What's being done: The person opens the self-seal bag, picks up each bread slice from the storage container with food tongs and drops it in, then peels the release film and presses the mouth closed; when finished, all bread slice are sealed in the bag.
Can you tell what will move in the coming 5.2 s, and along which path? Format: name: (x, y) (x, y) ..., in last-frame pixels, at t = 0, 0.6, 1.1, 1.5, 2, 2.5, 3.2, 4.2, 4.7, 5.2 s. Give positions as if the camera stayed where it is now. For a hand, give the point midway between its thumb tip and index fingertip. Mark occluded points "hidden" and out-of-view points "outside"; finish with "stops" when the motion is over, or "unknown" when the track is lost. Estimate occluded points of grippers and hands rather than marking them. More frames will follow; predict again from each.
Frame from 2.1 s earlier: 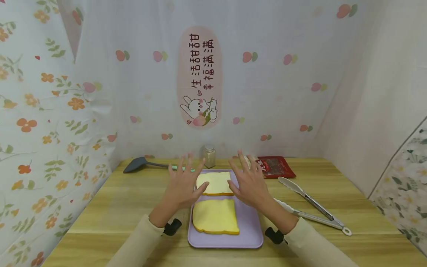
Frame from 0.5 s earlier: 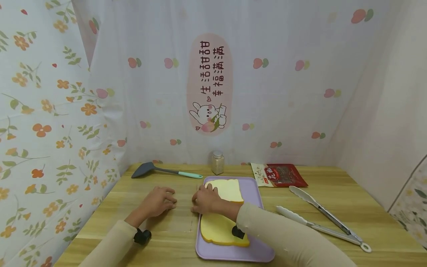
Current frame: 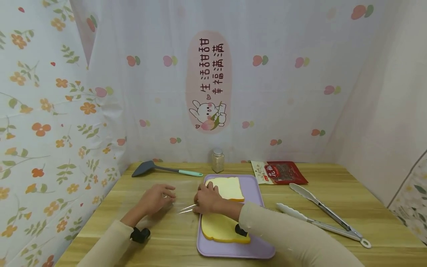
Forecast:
left hand: (177, 200) (174, 198) (170, 193) (167, 188) (170, 193) (171, 193) (171, 194) stops
right hand: (196, 210) (190, 213) (190, 212) (190, 211) (190, 207) (195, 202) (247, 198) (312, 207) (319, 212) (320, 213)

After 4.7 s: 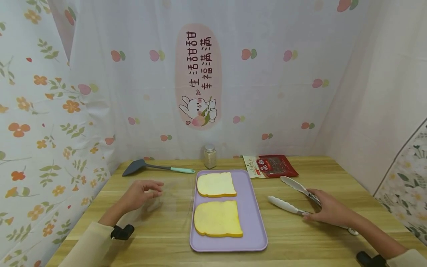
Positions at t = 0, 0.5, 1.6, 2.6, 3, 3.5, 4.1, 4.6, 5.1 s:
metal food tongs with white tips: (312, 208) (312, 209) (285, 203) (269, 213) (266, 214) (263, 214) (263, 215) (263, 213) (258, 205)
yellow bread slice: (218, 219) (218, 219) (218, 219) (218, 219) (218, 219) (218, 219) (216, 218) (215, 219) (210, 205)
right hand: (309, 204) (310, 205) (280, 201) (267, 214) (264, 215) (261, 214) (261, 215) (262, 215) (258, 204)

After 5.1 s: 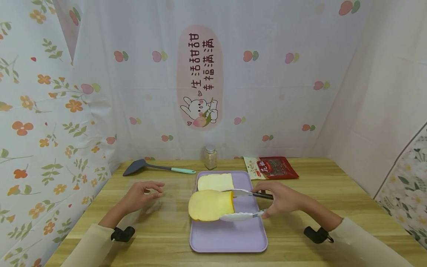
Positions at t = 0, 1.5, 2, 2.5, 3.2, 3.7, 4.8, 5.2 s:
metal food tongs with white tips: (259, 205) (221, 197) (211, 198) (203, 197) (199, 199) (200, 199) (216, 198) (225, 197)
yellow bread slice: (211, 205) (179, 202) (171, 202) (165, 202) (161, 204) stops
right hand: (258, 205) (220, 198) (211, 199) (204, 198) (200, 200) (200, 200) (215, 199) (224, 198)

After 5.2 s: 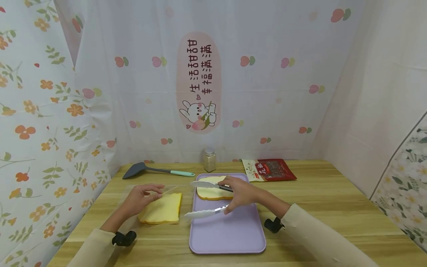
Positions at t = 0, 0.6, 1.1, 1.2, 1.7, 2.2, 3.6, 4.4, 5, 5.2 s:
metal food tongs with white tips: (223, 199) (237, 202) (250, 200) (253, 200) (256, 192) (258, 188) (252, 185) (250, 186) stops
right hand: (222, 199) (236, 201) (250, 200) (252, 199) (257, 193) (259, 188) (252, 185) (248, 186) stops

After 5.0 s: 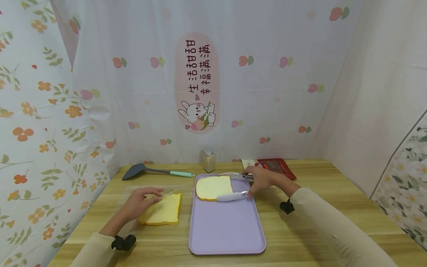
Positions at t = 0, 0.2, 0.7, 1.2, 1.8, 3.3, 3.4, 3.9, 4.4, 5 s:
metal food tongs with white tips: (248, 185) (249, 186) (249, 188) (250, 193) (236, 200) (204, 200) (203, 200) (197, 199) stops
pale bread slice: (214, 188) (214, 188) (213, 188) (213, 193) (198, 206) (169, 204) (167, 204) (164, 204) stops
right hand: (247, 185) (247, 186) (247, 189) (248, 194) (236, 203) (205, 202) (204, 202) (199, 202) stops

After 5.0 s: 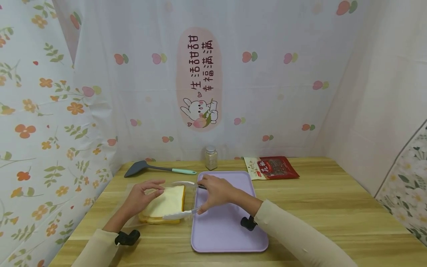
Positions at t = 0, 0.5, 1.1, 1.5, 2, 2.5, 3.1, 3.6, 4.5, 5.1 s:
metal food tongs with white tips: (198, 199) (199, 200) (201, 200) (211, 200) (215, 200) (213, 199) (211, 198) (211, 199) (242, 198) (272, 201)
right hand: (199, 199) (200, 200) (203, 201) (211, 201) (214, 201) (212, 199) (210, 199) (209, 201) (241, 198) (271, 199)

